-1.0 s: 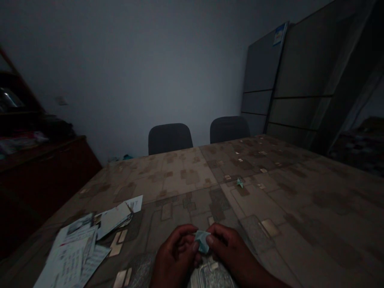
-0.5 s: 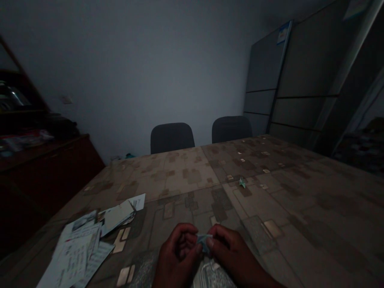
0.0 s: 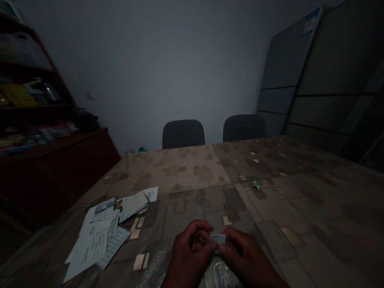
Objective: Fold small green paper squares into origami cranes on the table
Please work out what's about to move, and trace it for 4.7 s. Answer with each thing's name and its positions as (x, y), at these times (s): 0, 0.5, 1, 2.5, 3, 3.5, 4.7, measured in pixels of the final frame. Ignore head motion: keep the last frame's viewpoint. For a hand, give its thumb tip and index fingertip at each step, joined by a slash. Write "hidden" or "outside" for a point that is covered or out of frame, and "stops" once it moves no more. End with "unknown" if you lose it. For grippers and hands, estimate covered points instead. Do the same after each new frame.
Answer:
small green folded paper: (218, 240) (213, 238) (213, 239) (214, 233) (214, 233) (214, 236) (214, 230)
left hand: (216, 244)/(211, 233) (212, 235)/(204, 227) (213, 236)/(207, 247) (213, 243)/(211, 241) (211, 234)/(207, 228) (213, 235)/(209, 234) (212, 235)/(211, 233)
right hand: (217, 244)/(225, 254) (217, 245)/(223, 253) (217, 244)/(224, 250) (221, 243)/(220, 242) (222, 235)/(221, 240) (221, 236)/(221, 241) (220, 231)/(223, 236)

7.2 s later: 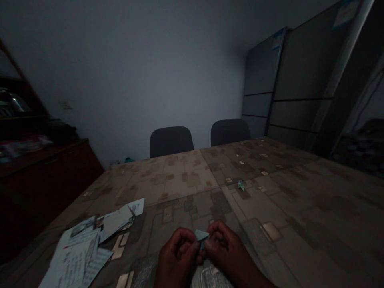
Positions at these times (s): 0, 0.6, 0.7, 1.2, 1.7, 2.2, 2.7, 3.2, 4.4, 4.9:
small green folded paper: (202, 237) (204, 232) (203, 229) (207, 237) (204, 236) (206, 226) (205, 224) (204, 224) (205, 226) (205, 228)
left hand: (201, 241)/(196, 246) (200, 231)/(196, 238) (199, 230)/(195, 236) (206, 235)/(202, 240) (203, 231)/(199, 239) (199, 230)/(196, 236) (198, 226)/(194, 232) (198, 224)/(193, 231) (198, 226)/(194, 233) (201, 229)/(191, 227)
right hand: (205, 245)/(208, 240) (216, 231)/(213, 228) (216, 234)/(216, 231) (215, 237)/(215, 238) (215, 237)/(213, 238) (216, 227)/(218, 233) (217, 229)/(220, 235) (215, 227)/(220, 235) (216, 232)/(217, 235) (217, 232)/(219, 231)

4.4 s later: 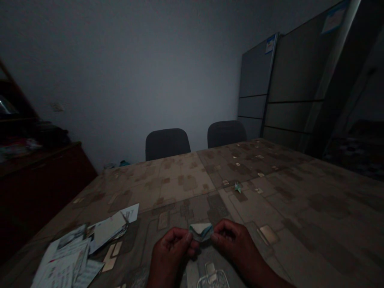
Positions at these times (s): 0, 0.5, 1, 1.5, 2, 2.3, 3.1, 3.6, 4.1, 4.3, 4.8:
small green folded paper: (201, 232) (201, 233) (202, 236) (204, 242) (204, 245) (203, 244) (203, 240) stops
left hand: (194, 232)/(190, 239) (197, 235)/(187, 233) (200, 238)/(192, 236) (204, 240)/(200, 240) (206, 242)/(201, 242) (205, 244)/(198, 236) (204, 242)/(198, 234) (204, 242)/(199, 240) (203, 243)/(196, 235) (203, 243)/(195, 233) (201, 239)/(198, 247)
right hand: (212, 237)/(213, 240) (213, 238)/(215, 236) (213, 239)/(213, 238) (210, 241)/(211, 240) (207, 245)/(208, 240) (207, 245)/(204, 238) (204, 238)/(207, 238) (203, 243)/(205, 237) (206, 249)/(205, 237) (204, 250)/(204, 238) (204, 243)/(208, 246)

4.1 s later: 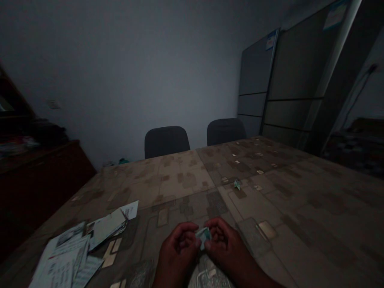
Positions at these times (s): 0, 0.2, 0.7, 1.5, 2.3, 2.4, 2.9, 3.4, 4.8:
left hand: (202, 239)/(196, 231) (202, 239)/(195, 230) (201, 235)/(198, 242) (203, 237)/(194, 235) (200, 236)/(198, 228) (201, 236)/(198, 226) (200, 233)/(196, 232) (198, 235)/(194, 239) (199, 234)/(191, 230)
right hand: (205, 245)/(204, 234) (204, 246)/(204, 234) (203, 239)/(207, 241) (206, 234)/(210, 239) (208, 241)/(206, 234) (207, 240)/(206, 230) (205, 236)/(205, 228) (209, 234)/(201, 230) (209, 237)/(209, 242)

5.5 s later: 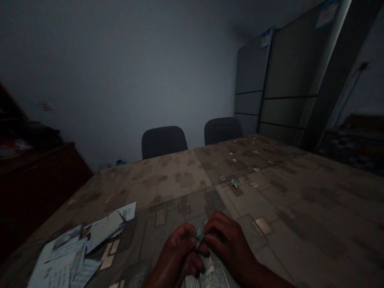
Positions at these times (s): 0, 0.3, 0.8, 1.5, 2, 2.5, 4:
right hand: (207, 236)/(205, 242) (209, 237)/(205, 241) (207, 236)/(204, 242) (207, 238)/(205, 243) (209, 236)/(206, 240) (208, 239)/(205, 242) (204, 245)/(203, 237)

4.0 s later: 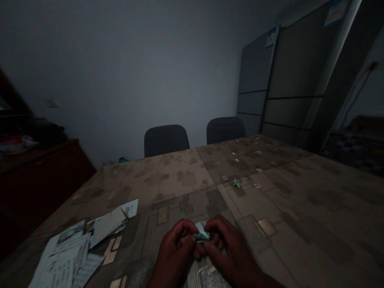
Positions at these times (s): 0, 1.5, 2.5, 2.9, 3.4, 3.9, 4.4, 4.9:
left hand: (201, 235)/(197, 236) (201, 232)/(194, 231) (200, 232)/(195, 232) (200, 235)/(198, 237) (205, 243)/(198, 236) (203, 236)/(196, 239) stops
right hand: (206, 244)/(205, 236) (213, 239)/(210, 240) (211, 229)/(207, 226) (210, 229)/(206, 227) (211, 235)/(209, 230) (207, 244)/(205, 228) (206, 248)/(204, 228) (202, 243)/(206, 227)

